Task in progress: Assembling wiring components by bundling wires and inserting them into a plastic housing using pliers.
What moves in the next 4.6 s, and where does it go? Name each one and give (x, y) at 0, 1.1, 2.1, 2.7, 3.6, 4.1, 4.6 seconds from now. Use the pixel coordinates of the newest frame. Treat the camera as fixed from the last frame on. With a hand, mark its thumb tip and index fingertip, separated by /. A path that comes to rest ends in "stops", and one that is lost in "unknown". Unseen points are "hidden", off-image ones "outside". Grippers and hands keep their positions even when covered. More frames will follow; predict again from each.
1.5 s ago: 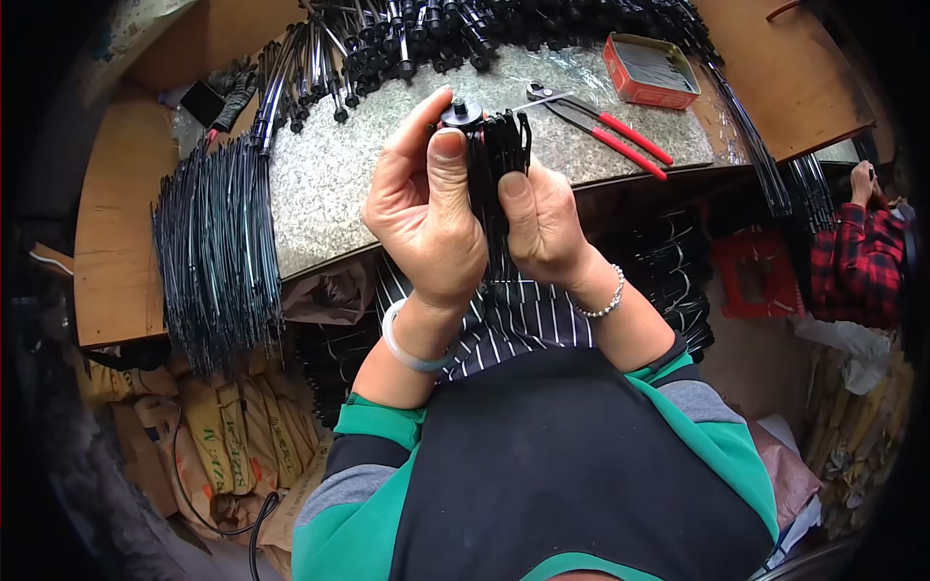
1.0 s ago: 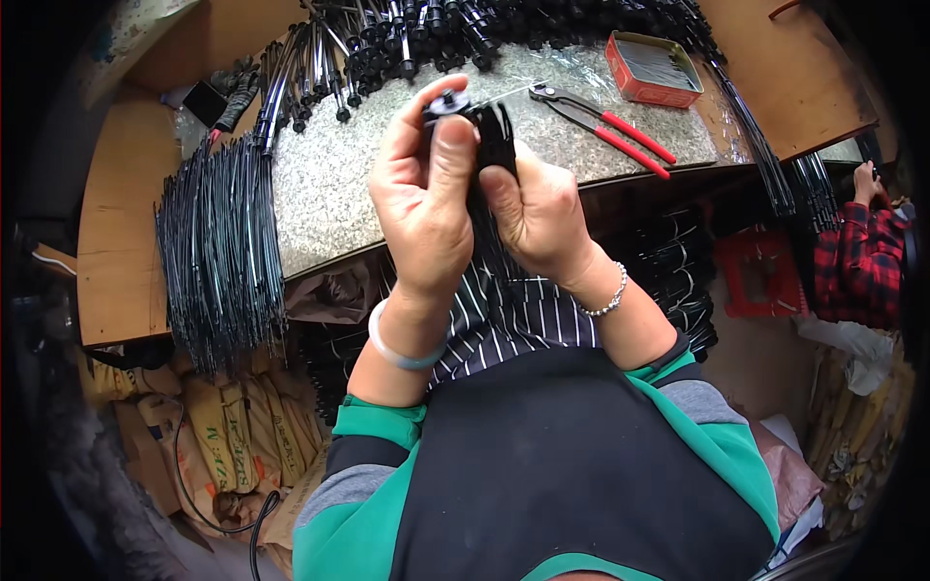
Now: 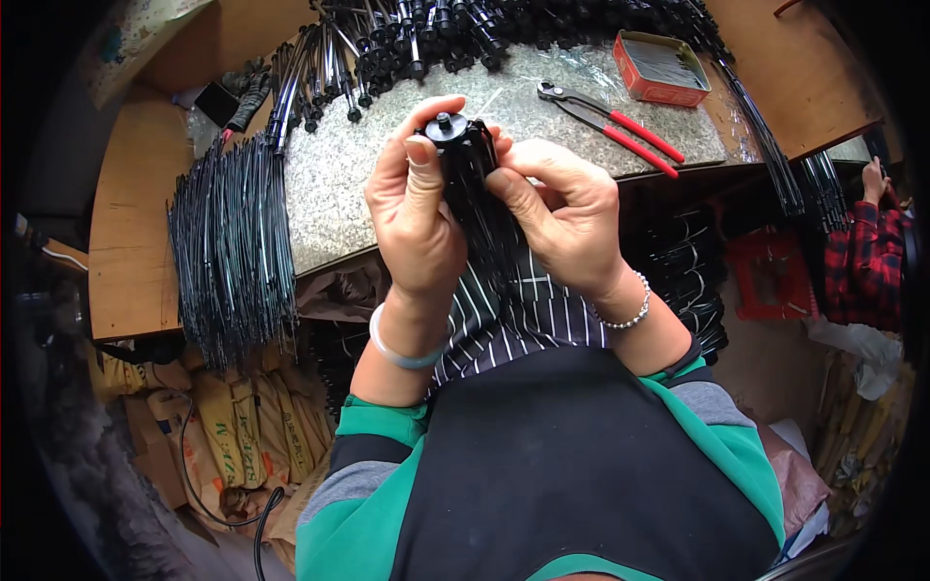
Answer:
black folding umbrella frame: (480, 196) (445, 214) (411, 190) (410, 204) (414, 216) stops
red-handled pliers: (607, 123) (607, 123) (570, 186) (544, 204) (543, 246) (530, 221) (531, 200)
left hand: (413, 148)/(440, 92) (504, 175)/(489, 143) (445, 149)/(441, 127) (444, 165)/(449, 148) (463, 183)/(466, 161) (461, 178)/(463, 158) (463, 167)/(461, 144)
right hand: (491, 183)/(491, 167) (504, 255)/(533, 127) (619, 249)/(622, 214) (607, 260)/(618, 222) (601, 348)/(569, 282) (590, 264)/(553, 178) (595, 236)/(558, 174)

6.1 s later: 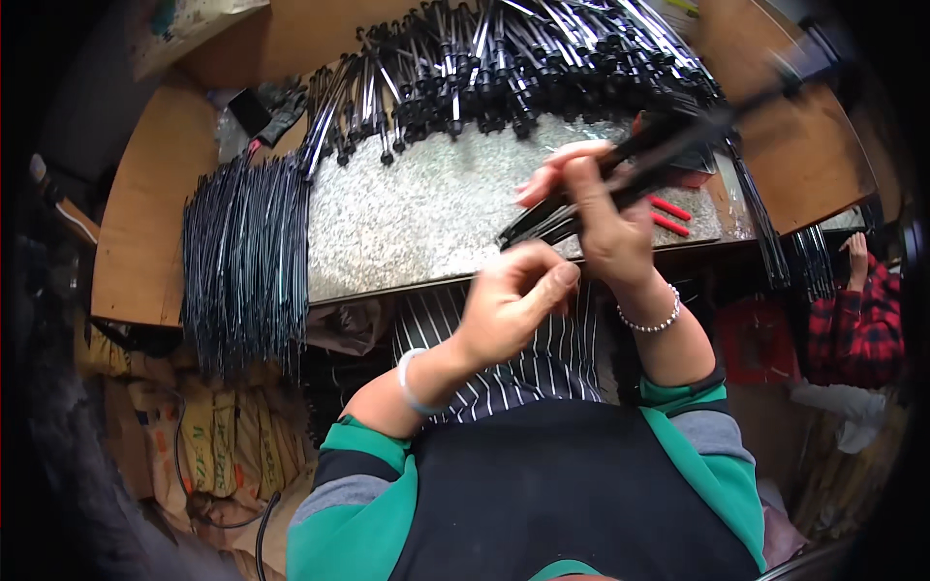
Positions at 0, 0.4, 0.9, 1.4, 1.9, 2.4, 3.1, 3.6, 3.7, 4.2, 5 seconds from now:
black folding umbrella frame: (661, 153) (491, 118) (536, 108) (522, 107) (512, 117) (502, 116) (511, 120) (507, 121) (511, 123) (510, 119) (542, 138)
left hand: (571, 272)/(572, 272) (539, 144)/(490, 86) (548, 111)/(526, 44) (564, 109)/(518, 37) (513, 122)/(481, 60) (523, 136)/(483, 75) (533, 147)/(484, 93) (528, 143)/(480, 87) (530, 145)/(482, 90) (541, 137)/(489, 84) (525, 157)/outside
right hand: (580, 175)/(552, 147) (503, 223)/(553, 116) (556, 145)/(590, 68) (529, 161)/(546, 137) (531, 173)/(550, 153) (536, 193)/(541, 154) (529, 192)/(541, 146) (530, 185)/(539, 139) (533, 187)/(544, 142) (530, 177)/(545, 122) (552, 176)/(531, 111)

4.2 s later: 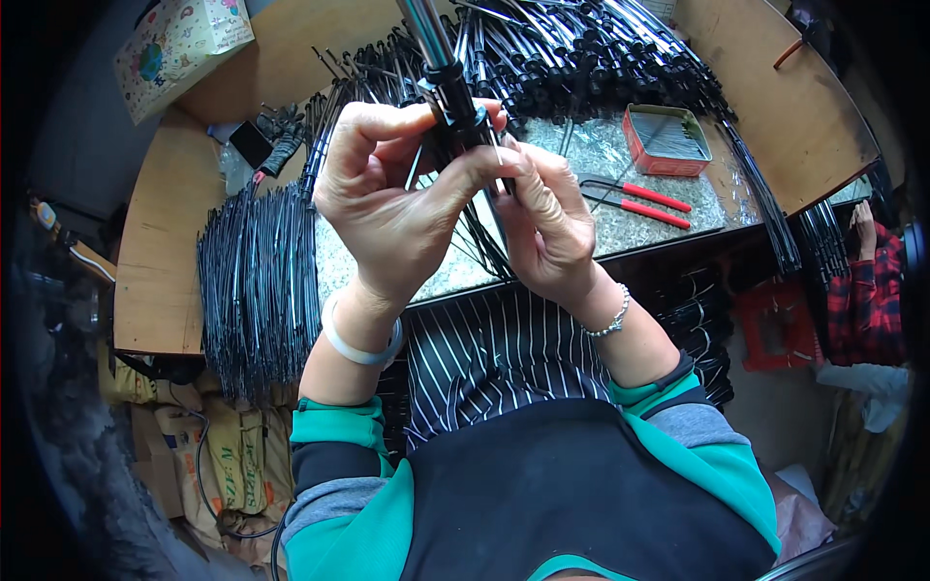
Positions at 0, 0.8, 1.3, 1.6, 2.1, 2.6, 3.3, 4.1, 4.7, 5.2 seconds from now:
black folding umbrella frame: (468, 142) (509, 153) (516, 148) (518, 145) (510, 136) (497, 135) (492, 146) (481, 150) (444, 171) (461, 299)
left hand: (498, 157)/(435, 116) (473, 184)/(262, 65) (509, 153)/(480, 51) (527, 163)/(534, 86) (508, 131)/(507, 59) (499, 138)/(483, 54) (309, 285)/(464, 57) (424, 187)/(471, 52) (498, 206)/(453, 103) (497, 317)/(456, 250)
right hand: (503, 193)/(503, 139) (523, 190)/(496, 128) (528, 184)/(489, 155) (542, 200)/(531, 172) (515, 194)/(532, 168) (507, 204)/(520, 184) (505, 200)/(509, 181) (514, 208)/(519, 184) (515, 242)/(523, 224) (519, 336)/(526, 330)

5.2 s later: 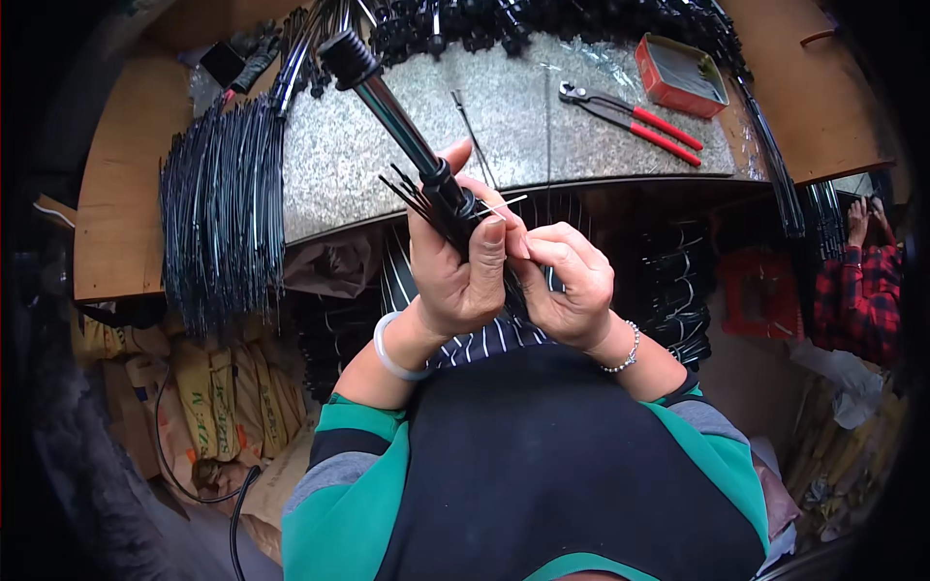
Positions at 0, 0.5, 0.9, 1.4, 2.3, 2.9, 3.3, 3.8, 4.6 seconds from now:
black folding umbrella frame: (450, 203) (462, 234) (459, 256) (453, 272) (464, 252) (470, 248) (458, 221) (414, 177) (431, 190)
red-handled pliers: (631, 119) (631, 119) (631, 119) (631, 119) (631, 119) (631, 119) (631, 119) (596, 152) (556, 256)
left hand: (498, 223)/(450, 142) (498, 252)/(444, 170) (493, 272)/(476, 214) (506, 258)/(523, 237) (516, 239)/(533, 228) (516, 231)/(516, 190) (503, 204)/(515, 172) (461, 167)/(474, 140) (480, 182)/(494, 150)
right hand: (513, 256)/(524, 248) (514, 313)/(498, 293) (516, 318)/(501, 310) (518, 318)/(538, 273) (527, 298)/(532, 291) (492, 268)/(510, 223) (578, 180)/(585, 195) (620, 195)/(616, 164) (593, 331)/(593, 293)

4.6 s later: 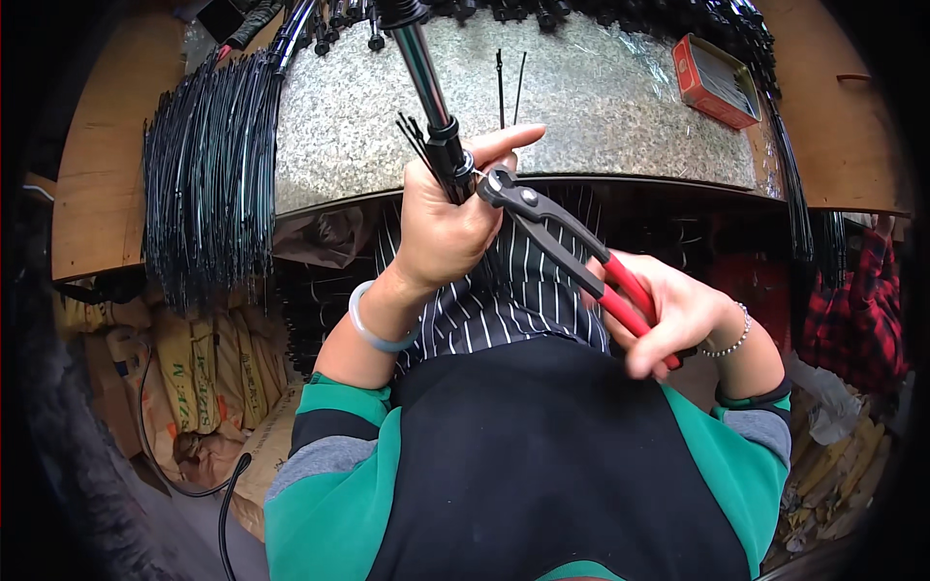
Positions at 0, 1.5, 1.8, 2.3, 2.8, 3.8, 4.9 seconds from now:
black folding umbrella frame: (453, 167) (490, 167) (426, 149) (510, 247) (788, 159) hidden hidden
red-handled pliers: (581, 254) (588, 213) (630, 111) (655, 117) stops
left hand: (513, 166)/(529, 130) (514, 176)/(537, 128) (484, 127)/(505, 68) (187, 136)/(262, 44) (526, 157)/(526, 99) (232, 127)/(219, 124) unknown
right hand: (612, 338)/(614, 297) (619, 246)/(630, 229) (650, 148)/(662, 122) (593, 321)/(590, 254) (787, 213)/(804, 199) (679, 159)/(694, 124) (584, 107)/(608, 34)

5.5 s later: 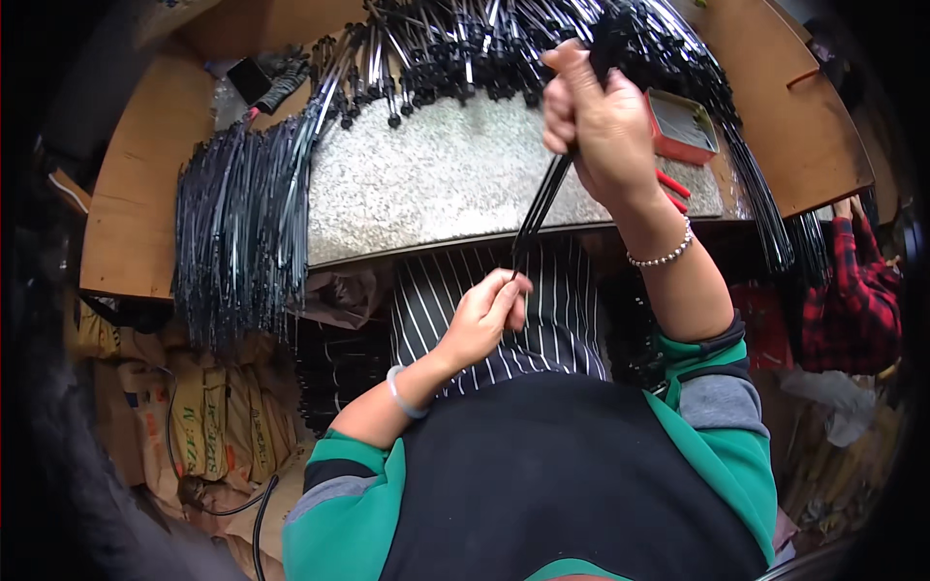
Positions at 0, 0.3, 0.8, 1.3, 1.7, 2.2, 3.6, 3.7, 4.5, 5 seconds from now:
bunch of thin black umbrella ribs: (559, 167) (526, 200) (546, 163) (491, 150) (594, 98) (581, 89) (583, 118) (557, 110) (603, 102) (609, 127)
bunch of thin black umbrella ribs: hidden hidden hidden hidden hidden (279, 135) (401, 146) (430, 123) (387, 85) (502, 133)
left hand: (514, 284)/(526, 290) (513, 324)/(523, 354) (558, 370)/(552, 355) (498, 92)/(475, 30) (541, 186)/(459, 119) (280, 147)/(271, 151) (399, 92)/(430, 51) (444, 87)/(486, 63) (393, 99)/(410, 100) (377, 32)/(400, 69)
right hand: (566, 53)/(540, 66) (573, 183)/(604, 142) (595, 286)/(570, 266) (575, 321)/(537, 278) (660, 249)/(632, 186) (647, 199)/(625, 150) (594, 182)/(575, 144) (570, 187)/(548, 153) (619, 181)/(593, 174) (617, 198)/(598, 189)

